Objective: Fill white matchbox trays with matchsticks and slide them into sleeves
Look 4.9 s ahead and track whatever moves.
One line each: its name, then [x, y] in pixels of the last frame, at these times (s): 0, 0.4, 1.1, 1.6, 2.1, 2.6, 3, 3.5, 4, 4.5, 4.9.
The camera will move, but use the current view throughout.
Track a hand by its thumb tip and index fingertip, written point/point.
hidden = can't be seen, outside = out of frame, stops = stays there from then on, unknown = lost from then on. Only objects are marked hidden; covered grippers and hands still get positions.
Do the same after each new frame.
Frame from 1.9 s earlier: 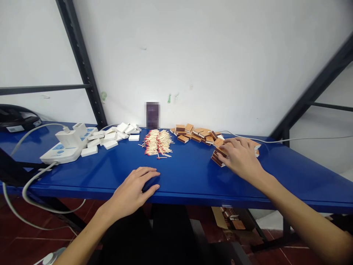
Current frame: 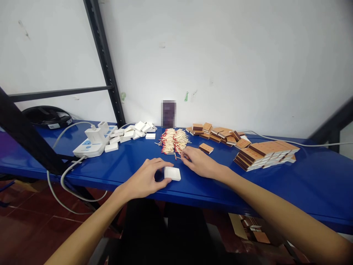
white matchbox tray: [172, 174] [171, 174] [171, 174] [171, 174] [171, 174] [173, 173] [177, 176] [179, 172] [180, 176] stops
red-tipped matchstick: [180, 158] [171, 168] hidden hidden hidden hidden hidden hidden hidden hidden hidden
left hand: [171, 180]/[176, 167] [161, 153]/[163, 151] [167, 153]/[167, 155] [165, 155]/[165, 157] [170, 167]/[168, 170] [172, 179]/[173, 172] [174, 181]/[179, 172] [178, 177]/[181, 170] [167, 157]/[169, 155] [167, 156]/[167, 158] [171, 159]/[169, 163]
right hand: [182, 158]/[183, 161] [178, 171]/[179, 173] [177, 160]/[178, 162] [185, 156]/[184, 158] [187, 156]/[187, 157] [188, 156]/[188, 157] [188, 155]/[189, 157] [189, 154]/[191, 156] [188, 155]/[190, 158] [187, 169]/[186, 172] [191, 159]/[192, 161]

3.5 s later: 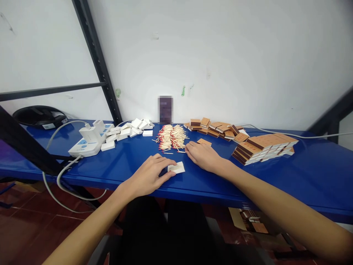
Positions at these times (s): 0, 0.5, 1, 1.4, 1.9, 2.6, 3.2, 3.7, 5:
red-tipped matchstick: hidden [169, 154] [169, 154] [172, 156] [170, 155] [167, 154] [175, 172] hidden hidden
left hand: [175, 174]/[178, 167] [164, 154]/[166, 153] [164, 153]/[164, 155] [168, 156]/[166, 160] [165, 154]/[165, 156] [163, 153]/[162, 155] [172, 166]/[171, 171] [172, 153]/[170, 153] [171, 167]/[173, 165]
right hand: [187, 151]/[188, 153] [186, 151]/[187, 154] [184, 166]/[183, 168] [188, 156]/[189, 157] [186, 154]/[187, 155] [190, 155]/[192, 159] [182, 151]/[184, 154] [189, 156]/[190, 160] [187, 151]/[187, 154]

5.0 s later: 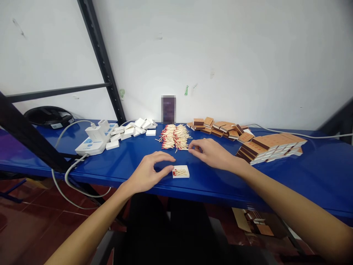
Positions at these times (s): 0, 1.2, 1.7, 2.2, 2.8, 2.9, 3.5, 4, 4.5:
red-tipped matchstick: hidden [177, 145] [180, 152] hidden hidden hidden hidden hidden hidden
red-tipped matchstick: hidden hidden hidden hidden [185, 149] [185, 149] [181, 157] hidden hidden
left hand: [174, 166]/[176, 164] [177, 146]/[175, 150] [161, 146]/[162, 145] [160, 146]/[162, 147] [158, 148]/[159, 152] [162, 152]/[162, 156] [163, 154]/[166, 154] [162, 149]/[162, 149] [161, 147]/[161, 151]
right hand: [190, 150]/[190, 153] [178, 146]/[179, 151] [183, 157]/[184, 161] [192, 151]/[190, 152] [190, 149]/[190, 151] [190, 149]/[190, 152] [189, 158]/[190, 162] [190, 156]/[191, 158] [193, 150]/[192, 152]

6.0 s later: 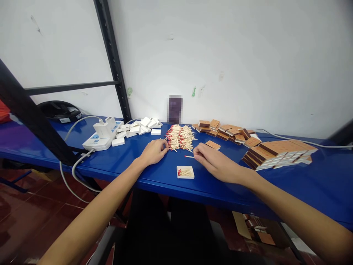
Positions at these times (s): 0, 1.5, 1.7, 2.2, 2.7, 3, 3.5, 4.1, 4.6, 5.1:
left hand: [168, 149]/[167, 150] [173, 148]/[173, 150] [179, 151]/[179, 153] [173, 149]/[173, 150] [170, 148]/[170, 151] [170, 151]/[171, 153] [183, 163]/[182, 164] [168, 151]/[170, 154] [179, 152]/[179, 153] [175, 153]/[177, 153]
right hand: [195, 156]/[197, 161] [193, 153]/[194, 157] [190, 149]/[193, 151] [192, 150]/[192, 152] [191, 156]/[193, 160] [194, 153]/[195, 156] [191, 149]/[192, 150] [192, 146]/[194, 150] [194, 159]/[195, 162] [191, 151]/[191, 153]

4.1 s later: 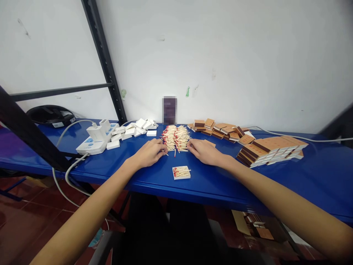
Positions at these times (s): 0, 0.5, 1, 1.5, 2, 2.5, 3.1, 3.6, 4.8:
red-tipped matchstick: hidden hidden hidden hidden hidden [180, 152] [181, 162] hidden hidden
left hand: [164, 152]/[166, 155] [174, 152]/[174, 154] [171, 154]/[173, 154] [165, 153]/[165, 155] [167, 152]/[166, 155] [183, 163]/[183, 165] [170, 155]/[170, 157] [178, 165]/[176, 169] [178, 165]/[178, 169]
right hand: [188, 146]/[190, 150] [189, 159]/[191, 163] [187, 151]/[187, 153] [189, 149]/[190, 152] [187, 163]/[190, 167] [182, 151]/[185, 153] [187, 162]/[190, 166] [191, 146]/[191, 149] [190, 147]/[190, 148]

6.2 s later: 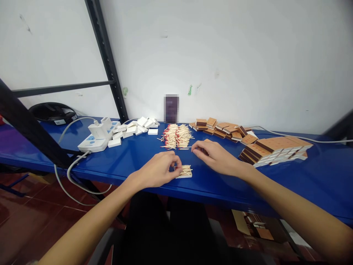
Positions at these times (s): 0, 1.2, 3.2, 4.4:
white matchbox tray: [184, 172] [180, 169] [183, 163] [180, 162]
left hand: [182, 168]/[179, 170] [180, 173]/[181, 166] [190, 194]/[203, 202] [181, 166]/[183, 166]
right hand: [194, 151]/[193, 155] [183, 167]/[181, 168] [187, 172]/[182, 164] [188, 166]/[189, 168]

